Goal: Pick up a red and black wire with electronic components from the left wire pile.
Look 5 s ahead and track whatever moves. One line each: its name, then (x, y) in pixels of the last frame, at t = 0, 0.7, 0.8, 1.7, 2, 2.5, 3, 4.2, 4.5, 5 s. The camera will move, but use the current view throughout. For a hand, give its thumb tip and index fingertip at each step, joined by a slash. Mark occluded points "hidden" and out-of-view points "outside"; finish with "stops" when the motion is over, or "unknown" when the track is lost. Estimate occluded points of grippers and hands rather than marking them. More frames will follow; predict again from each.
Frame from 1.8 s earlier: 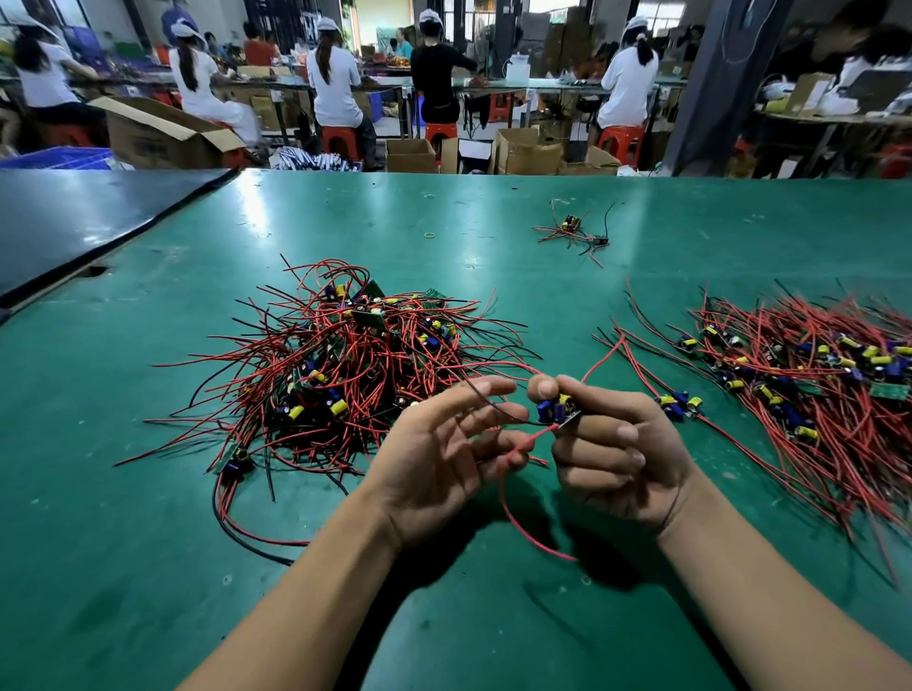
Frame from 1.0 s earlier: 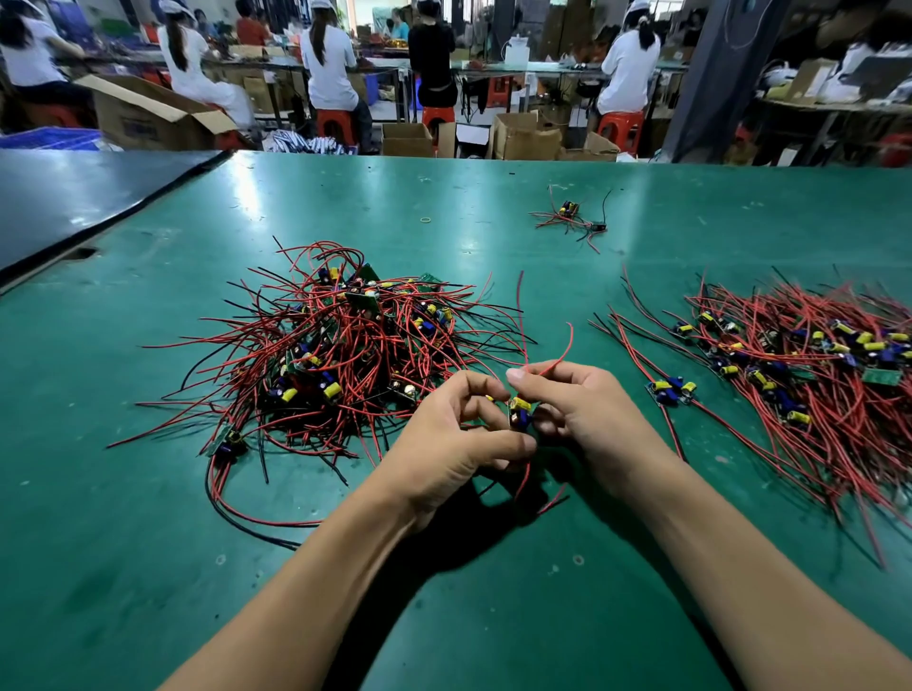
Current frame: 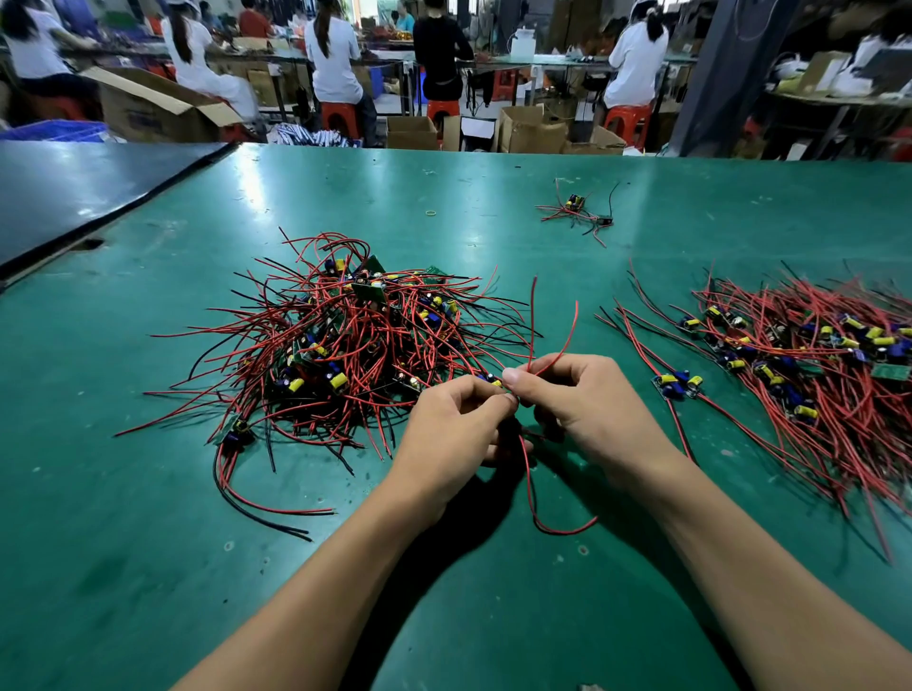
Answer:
small circuit board with red and black wires: (513, 432) (519, 439) (516, 440) (517, 453) (511, 445) (511, 450) (506, 455) (496, 443) (498, 446) (500, 451)
left hand: (509, 397)/(505, 411) (521, 416)/(533, 425) (521, 420)/(532, 423) (534, 425)/(528, 432) (530, 410)/(535, 419) (526, 417)/(525, 426) (533, 421)/(528, 431) (516, 407)/(523, 421) (521, 409)/(528, 424) (526, 417)/(531, 431)
right hand: (502, 371)/(509, 392) (515, 357)/(499, 361) (517, 359)/(514, 361) (535, 342)/(544, 374) (545, 336)/(531, 371) (510, 368)/(515, 403) (547, 334)/(560, 357) (511, 368)/(509, 384) (548, 337)/(551, 354) (574, 331)/(575, 359)

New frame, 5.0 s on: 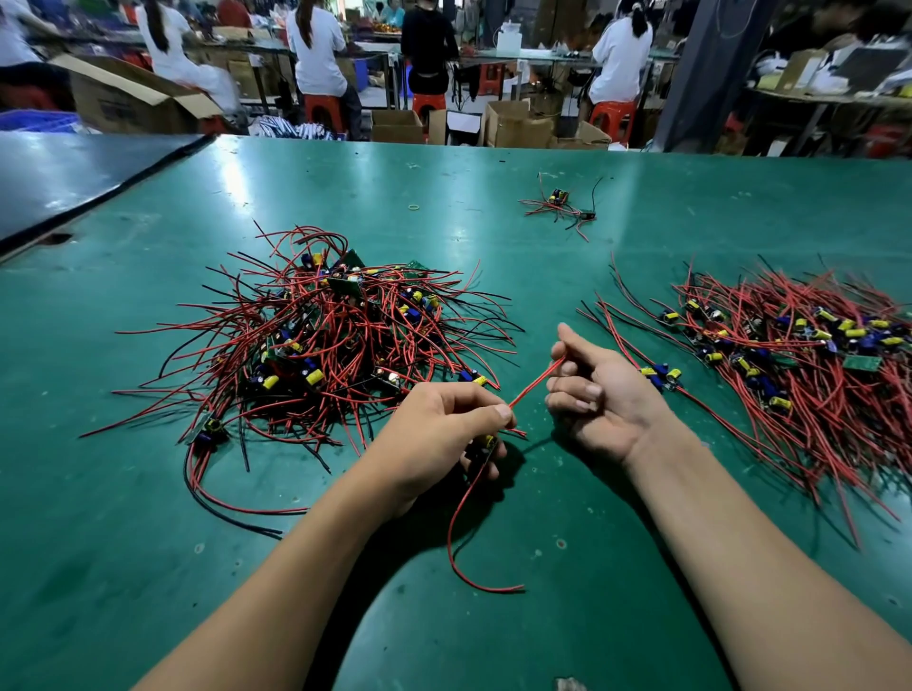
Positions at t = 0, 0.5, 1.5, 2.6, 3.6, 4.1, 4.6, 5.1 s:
small circuit board with red and black wires: (483, 446) (483, 440) (490, 333) (506, 422) (500, 433) (500, 436) (497, 443) (504, 470)
left hand: (509, 411)/(513, 425) (502, 402)/(509, 415) (470, 343)/(471, 318) (509, 401)/(526, 393) (504, 406)/(502, 409) (505, 408)/(513, 413) (511, 416)/(510, 424) (512, 395)/(523, 402)
right hand: (557, 324)/(558, 352) (564, 301)/(525, 341) (512, 320)/(498, 338) (507, 326)/(502, 372) (481, 366)/(469, 392) (480, 380)/(475, 385) (504, 348)/(513, 367) (511, 329)/(497, 364)

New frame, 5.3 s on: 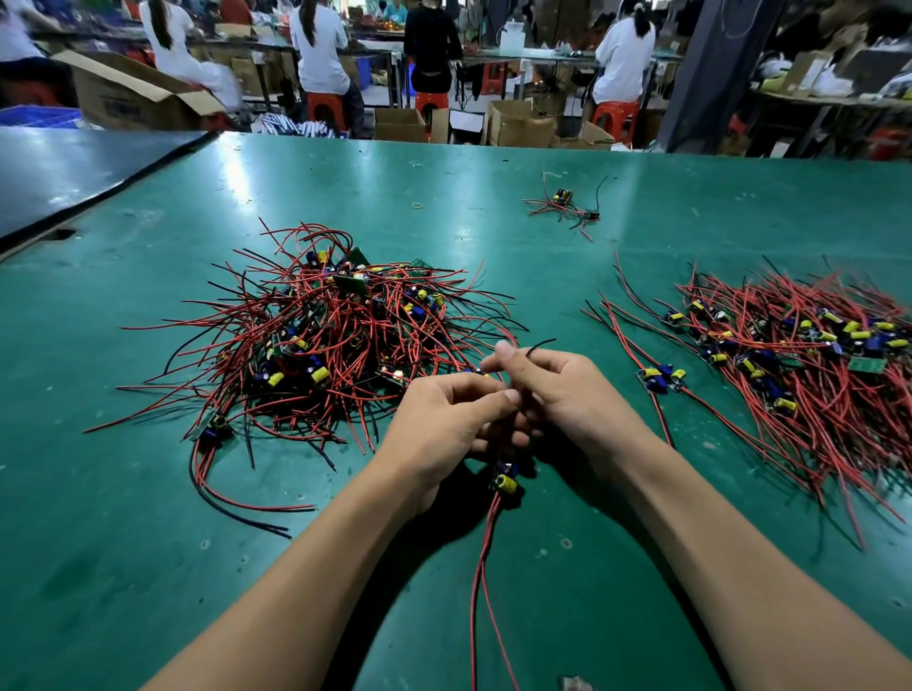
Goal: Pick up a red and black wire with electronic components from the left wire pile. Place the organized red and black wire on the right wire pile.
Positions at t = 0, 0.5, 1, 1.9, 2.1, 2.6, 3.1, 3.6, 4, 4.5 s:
small circuit board with red and black wires: (504, 477) (494, 472) (502, 479) (462, 477) (455, 486) (472, 445) (484, 425) (641, 376) (650, 379) (652, 373)
small circuit board with red and black wires: (475, 372) (475, 372) (475, 372) (475, 372) (475, 372) (475, 372) (475, 372) (475, 372) (477, 377) (494, 388)
left hand: (513, 400)/(519, 404) (514, 408)/(516, 416) (516, 402)/(522, 410) (509, 396)/(515, 412) (509, 400)/(515, 415) (448, 329)/(491, 347) (421, 316)/(479, 328) (473, 391)/(477, 388) (480, 397)/(463, 376) (510, 390)/(513, 380)
right hand: (493, 348)/(480, 379) (511, 349)/(505, 388) (519, 328)/(508, 382) (519, 330)/(519, 358) (599, 309)/(586, 335) (487, 357)/(521, 367) (485, 374)/(488, 381) (556, 347)/(559, 341) (573, 368)/(586, 361) (505, 359)/(497, 379)

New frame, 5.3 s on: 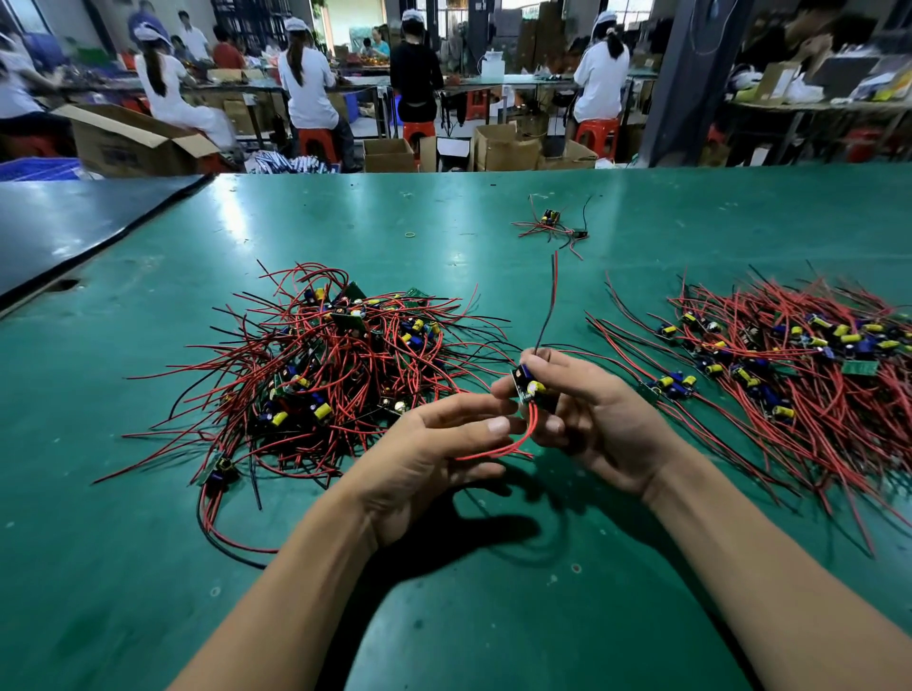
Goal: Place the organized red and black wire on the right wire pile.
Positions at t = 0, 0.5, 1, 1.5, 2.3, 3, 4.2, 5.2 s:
small circuit board with red and black wires: (529, 385) (519, 424) (549, 417) (514, 458) (504, 462) (513, 478) (500, 486) (501, 489)
left hand: (503, 426)/(512, 414) (526, 433)/(516, 429) (483, 387)/(496, 405) (527, 439)/(523, 426) (515, 421)/(531, 439) (527, 442)/(535, 455) (521, 431)/(529, 450) (521, 432)/(527, 452)
right hand: (526, 363)/(526, 371) (506, 388)/(523, 397) (539, 377)/(539, 385) (505, 377)/(530, 398) (500, 404)/(486, 409) (519, 357)/(537, 391) (529, 351)/(503, 397) (531, 355)/(515, 384)

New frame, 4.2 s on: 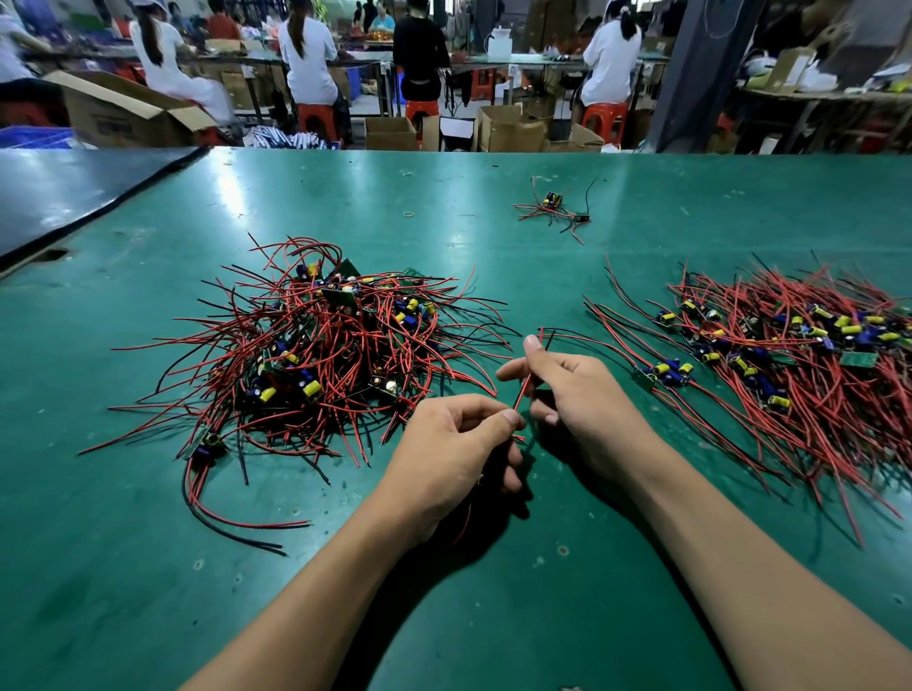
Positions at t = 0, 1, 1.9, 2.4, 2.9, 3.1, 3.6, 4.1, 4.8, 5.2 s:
small circuit board with red and black wires: (490, 467) (492, 470) (480, 471) (484, 467) (479, 428) (468, 386) (505, 338) (511, 372) (508, 418) (498, 435)
left hand: (513, 413)/(520, 432) (514, 414)/(519, 434) (516, 416)/(520, 438) (521, 417)/(528, 438) (482, 367)/(494, 375) (441, 334)/(449, 334) (444, 339)/(445, 336) (482, 358)/(504, 374) (516, 411)/(507, 405) (515, 392)/(522, 409)
right hand: (524, 332)/(497, 379) (526, 337)/(509, 366) (509, 360)/(495, 383) (538, 326)/(532, 355) (514, 347)/(499, 378) (458, 420)/(473, 414) (524, 323)/(509, 353) (511, 346)/(519, 375) (519, 339)/(520, 369) (505, 344)/(505, 380)

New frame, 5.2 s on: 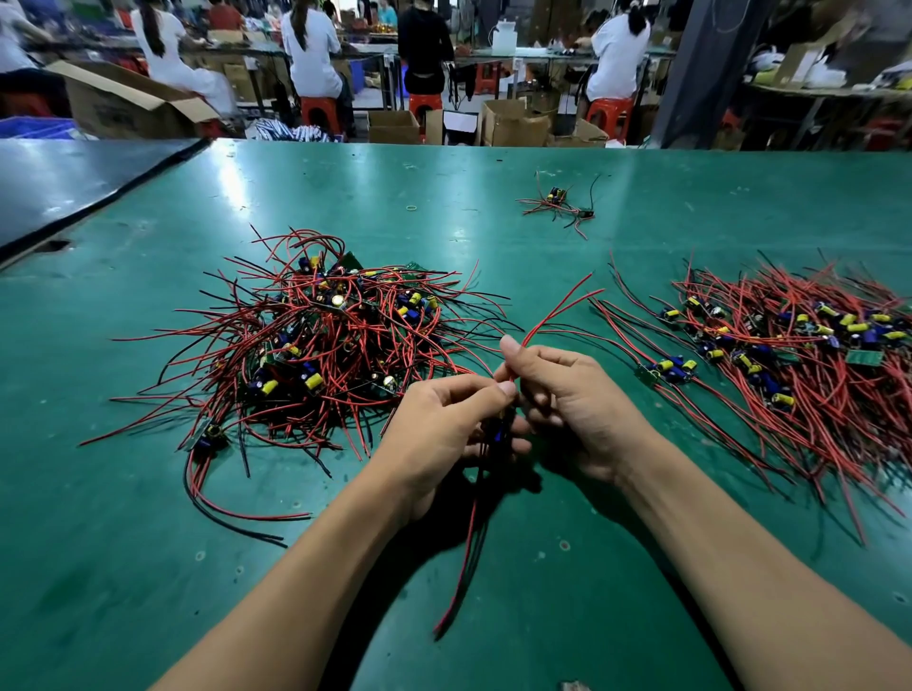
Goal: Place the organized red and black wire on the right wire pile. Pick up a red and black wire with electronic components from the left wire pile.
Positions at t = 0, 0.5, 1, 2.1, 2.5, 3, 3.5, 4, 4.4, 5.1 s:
small circuit board with red and black wires: (497, 430) (505, 451) (500, 452) (500, 453) (497, 457) (496, 404) (514, 388) (588, 370) (629, 379) (645, 374)
small circuit board with red and black wires: (382, 380) (382, 380) (382, 380) (382, 380) (382, 380) (382, 380) (382, 380) (382, 380) (383, 384) (480, 404)
left hand: (514, 388)/(521, 405) (526, 414)/(525, 435) (516, 403)/(521, 423) (524, 414)/(528, 437) (522, 414)/(527, 435) (441, 334)/(502, 374) (442, 326)/(497, 354) (459, 394)/(451, 398) (484, 428)/(484, 421) (528, 401)/(535, 384)
right hand: (505, 339)/(504, 376) (550, 318)/(546, 354) (522, 327)/(511, 374) (542, 321)/(535, 352) (567, 299)/(531, 351) (565, 294)/(512, 352) (481, 382)/(500, 373) (554, 359)/(555, 349) (568, 363)/(588, 349) (490, 397)/(476, 391)

